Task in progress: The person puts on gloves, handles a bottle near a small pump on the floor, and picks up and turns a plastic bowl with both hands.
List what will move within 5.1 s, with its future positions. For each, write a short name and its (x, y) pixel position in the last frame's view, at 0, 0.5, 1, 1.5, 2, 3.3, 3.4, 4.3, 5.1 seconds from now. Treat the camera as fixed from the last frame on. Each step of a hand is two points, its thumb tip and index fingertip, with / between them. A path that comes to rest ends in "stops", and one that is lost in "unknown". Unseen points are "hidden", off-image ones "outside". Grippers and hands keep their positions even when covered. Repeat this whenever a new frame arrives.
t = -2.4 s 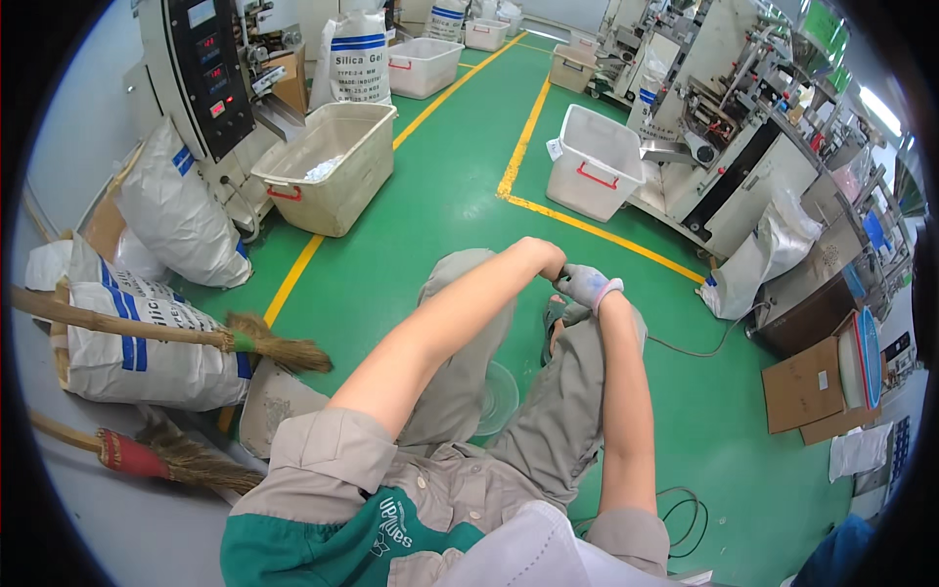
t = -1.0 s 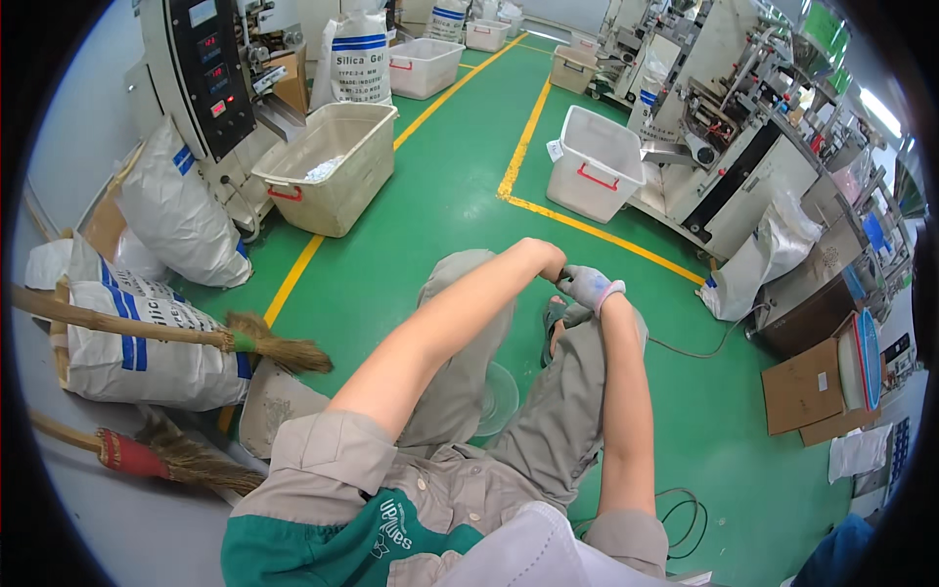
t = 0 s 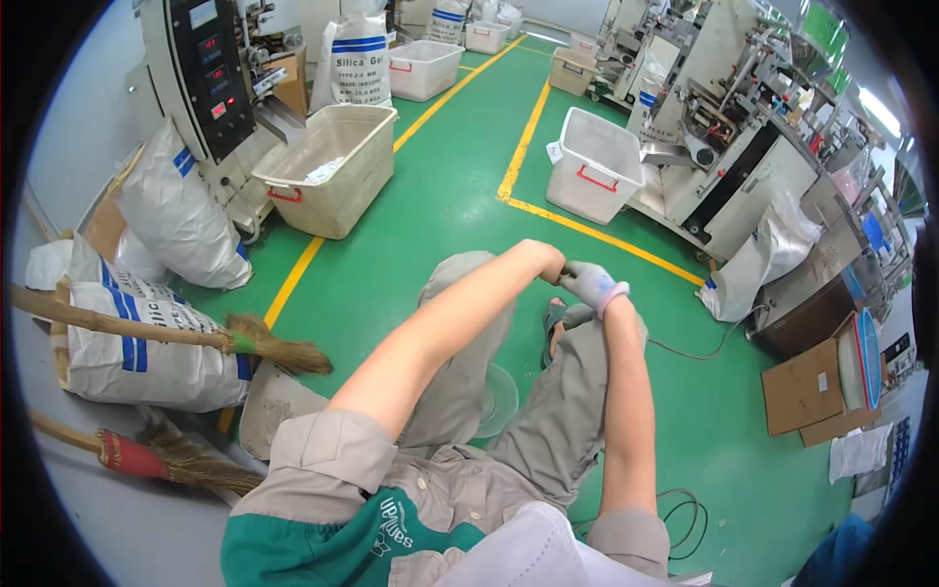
left hand: (553, 286)/(547, 279) (548, 282)/(539, 277) (554, 287)/(550, 277) (550, 288)/(546, 279) (553, 289)/(549, 278) (538, 278)/(532, 269) (542, 279)/(539, 271) (441, 387)/(442, 374) (443, 382)/(441, 375)
right hand: (563, 281)/(565, 274) (603, 367)/(597, 367) (592, 381)/(580, 374) (651, 360)/(636, 348) (580, 357)/(601, 359) (605, 355)/(616, 370) (620, 351)/(627, 369) stops

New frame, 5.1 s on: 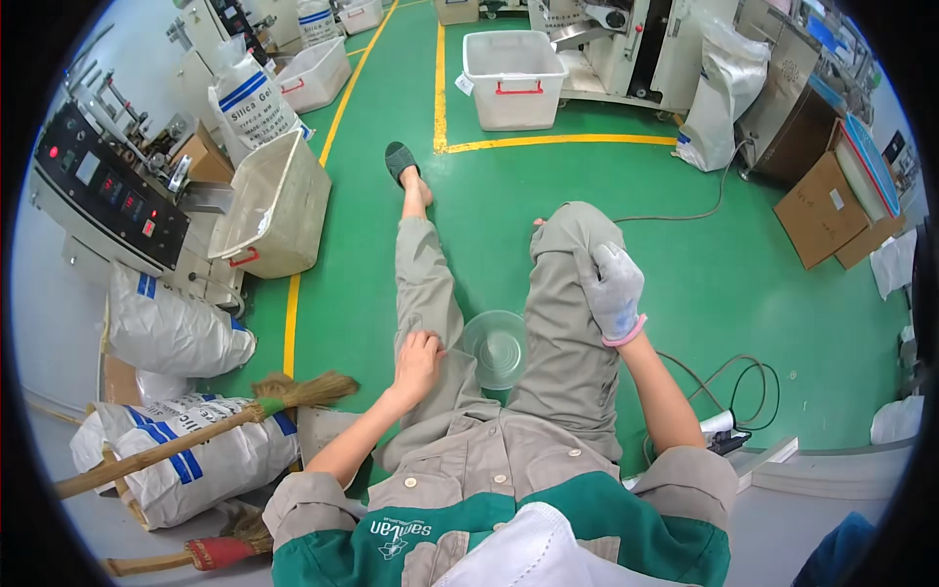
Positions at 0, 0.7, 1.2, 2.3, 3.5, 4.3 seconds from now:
left hand: (443, 353)/(438, 347) (448, 369)/(433, 374) (452, 367)/(439, 363) (410, 218)/(400, 225) (417, 218)/(409, 220) (416, 219)/(410, 220)
right hand: (582, 252)/(600, 268) (588, 251)/(605, 268) (596, 250)/(613, 268) (536, 202)/(550, 208) (530, 197)/(543, 201) (530, 197)/(543, 202)

